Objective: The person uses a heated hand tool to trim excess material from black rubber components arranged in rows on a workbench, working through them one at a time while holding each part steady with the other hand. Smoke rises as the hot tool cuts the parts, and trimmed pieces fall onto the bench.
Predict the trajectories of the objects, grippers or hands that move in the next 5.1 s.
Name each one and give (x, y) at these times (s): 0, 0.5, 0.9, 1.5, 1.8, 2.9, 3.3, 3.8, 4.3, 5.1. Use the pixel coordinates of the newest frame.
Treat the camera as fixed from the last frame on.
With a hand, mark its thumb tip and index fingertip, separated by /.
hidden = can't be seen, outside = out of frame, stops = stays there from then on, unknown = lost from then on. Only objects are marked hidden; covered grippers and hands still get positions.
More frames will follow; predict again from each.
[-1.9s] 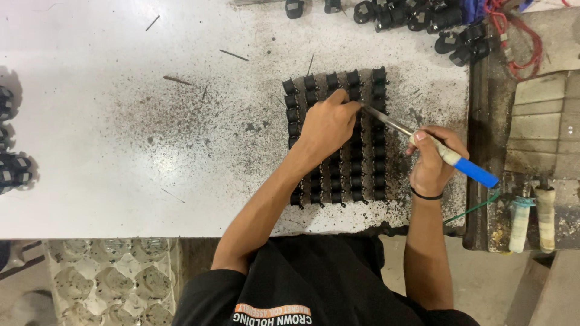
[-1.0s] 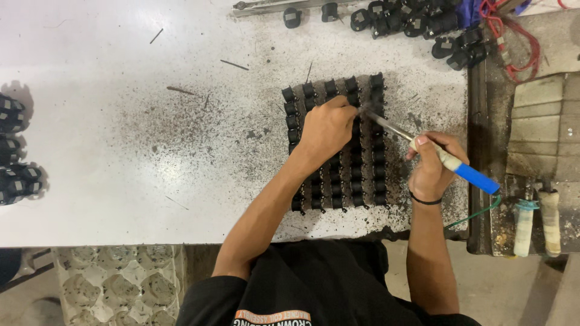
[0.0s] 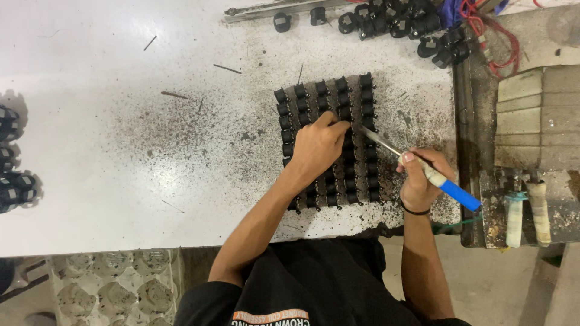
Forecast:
soldering iron with blue and cream handle: (426, 170) (422, 169) (426, 169) (424, 169) (433, 180) (427, 183) (428, 182) (449, 184) (430, 199) (428, 201)
left hand: (343, 131)/(347, 126) (343, 132)/(346, 127) (343, 132)/(347, 128) (347, 125)/(347, 122) (339, 139)/(342, 130) (343, 149)/(346, 144) (344, 146)/(347, 142) (341, 143)/(340, 137) (345, 163)/(349, 155) (345, 160)/(348, 156)
right hand: (410, 155)/(414, 152) (407, 154)/(408, 154) (412, 154)/(413, 153) (410, 154)/(410, 153) (421, 163)/(422, 161) (412, 167)/(413, 165) (413, 166)/(415, 163) (436, 170)/(438, 167) (412, 183)/(415, 178) (412, 185)/(415, 182)

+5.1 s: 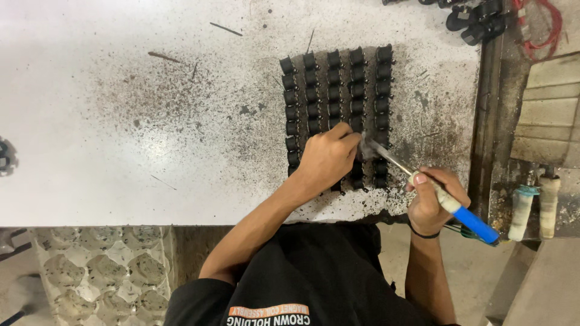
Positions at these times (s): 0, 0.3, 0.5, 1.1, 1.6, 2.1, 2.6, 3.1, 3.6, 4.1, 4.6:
soldering iron with blue and cream handle: (439, 194) (445, 192) (440, 194) (442, 211) (437, 212) (443, 211) (455, 208) (441, 226) (439, 226) (440, 229) (464, 229)
left hand: (354, 145)/(357, 140) (353, 144)/(359, 137) (352, 143)/(357, 136) (350, 163)/(358, 155) (351, 162)/(358, 154) (352, 162)/(357, 155) (354, 159)/(356, 152) (348, 180)/(357, 168) (347, 183)/(357, 168) (347, 180)/(356, 169) (350, 178)/(353, 169)
right hand: (423, 176)/(426, 172) (432, 174)/(431, 170) (422, 176)/(424, 171) (426, 192)/(428, 188) (423, 193)/(425, 189) (427, 192)/(429, 187) (439, 193)/(439, 188) (425, 209)/(428, 204) (424, 209)/(426, 203) (421, 211)/(423, 203) (446, 212)/(446, 207)

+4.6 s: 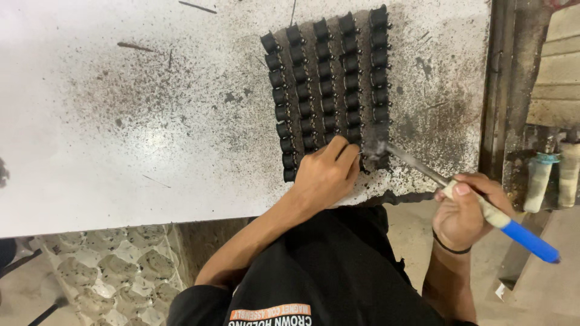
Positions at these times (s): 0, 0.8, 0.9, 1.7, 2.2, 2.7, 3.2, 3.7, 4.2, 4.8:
soldering iron with blue and cream handle: (480, 205) (456, 213) (456, 213) (455, 222) (449, 221) (488, 207) (476, 210) (481, 217) (478, 218) (502, 216)
left hand: (352, 159)/(355, 150) (352, 177)/(357, 165) (352, 177)/(357, 164) (348, 183)/(356, 166) (346, 178)/(355, 163) (360, 174)/(375, 157) (369, 176)/(381, 162) (371, 177)/(381, 163) (365, 181)/(379, 162) (371, 178)/(383, 160)
right hand: (460, 188)/(459, 183) (434, 197)/(432, 194) (435, 196)/(433, 193) (433, 202)/(436, 196) (427, 201)/(430, 195) (473, 195)/(468, 194) (461, 195)/(455, 197) (462, 201)/(457, 201) (462, 200)/(457, 200) (485, 198)/(479, 198)

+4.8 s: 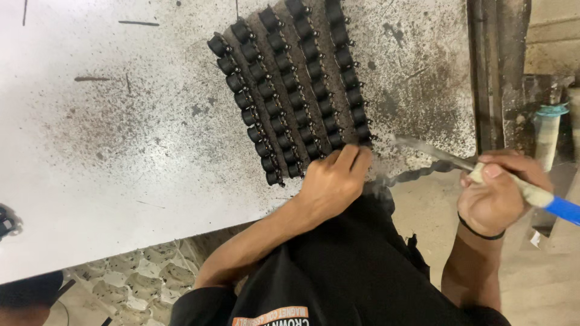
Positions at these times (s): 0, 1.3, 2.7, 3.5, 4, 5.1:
soldering iron with blue and cream handle: (512, 184) (476, 177) (507, 164) (473, 181) (506, 168) (478, 150)
left hand: (359, 167)/(368, 147) (357, 146)/(366, 128) (342, 153)/(350, 138) (355, 145)/(363, 129) (350, 141)/(356, 125) (355, 127)/(359, 112)
right hand: (491, 167)/(485, 167) (453, 158)/(451, 157) (487, 147)/(484, 144) (446, 162)/(447, 156) (482, 149)/(481, 141) (455, 132)/(450, 130)

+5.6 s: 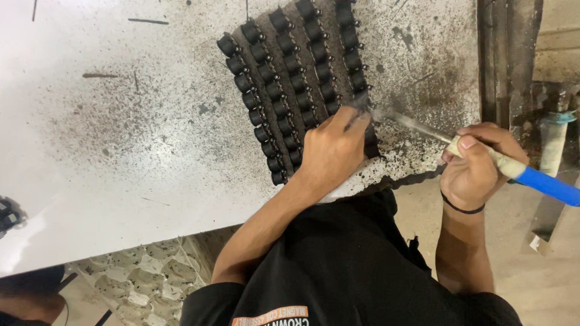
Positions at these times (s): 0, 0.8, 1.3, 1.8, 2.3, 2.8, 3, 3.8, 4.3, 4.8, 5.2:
soldering iron with blue and cream handle: (494, 158) (488, 148) (467, 146) (467, 143) (470, 144) (468, 143) (469, 144) (466, 125) (468, 121) stops
left hand: (356, 129)/(367, 116) (344, 143)/(360, 120) (352, 114)/(364, 96) (357, 113)/(364, 99) (357, 108)/(363, 96) (354, 110)/(362, 99) (352, 108)/(362, 99) (349, 92)/(361, 73) (351, 94)/(358, 83) (353, 89)/(362, 76) (350, 93)/(358, 80)
right hand: (470, 142)/(464, 139) (477, 132)/(471, 126) (453, 133)/(447, 126) (453, 128)/(446, 124) (459, 130)/(456, 123) (455, 130)/(449, 126) (454, 130)/(448, 125) (453, 112)/(453, 104) (454, 108)/(447, 104) (455, 107)/(451, 100) (464, 107)/(458, 101)

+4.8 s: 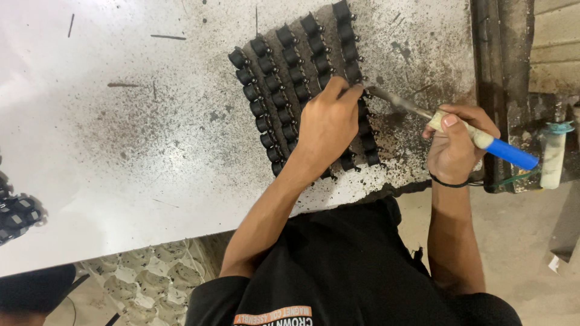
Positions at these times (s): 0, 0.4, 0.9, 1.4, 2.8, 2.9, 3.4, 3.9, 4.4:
soldering iron with blue and cream handle: (466, 130) (470, 132) (468, 129) (469, 110) (467, 105) (466, 104) (576, 164) outside outside
thin piece of solder wire: (364, 87) (365, 86) (366, 86) hidden (359, 63) (361, 65) (379, 93) (399, 223) (426, 228)
left hand: (353, 99)/(362, 87) (351, 102)/(359, 91) (353, 96)/(360, 86) (341, 56)/(361, 31) (349, 78)/(354, 70) (350, 76)/(354, 69) (345, 104)/(364, 95) (382, 222)/(393, 224) (409, 228)/(418, 226)
right hand: (453, 118)/(450, 110) (463, 117)/(457, 111) (453, 117)/(448, 114) (455, 96)/(451, 90) (453, 90)/(448, 85) (450, 91)/(445, 86) outside outside outside

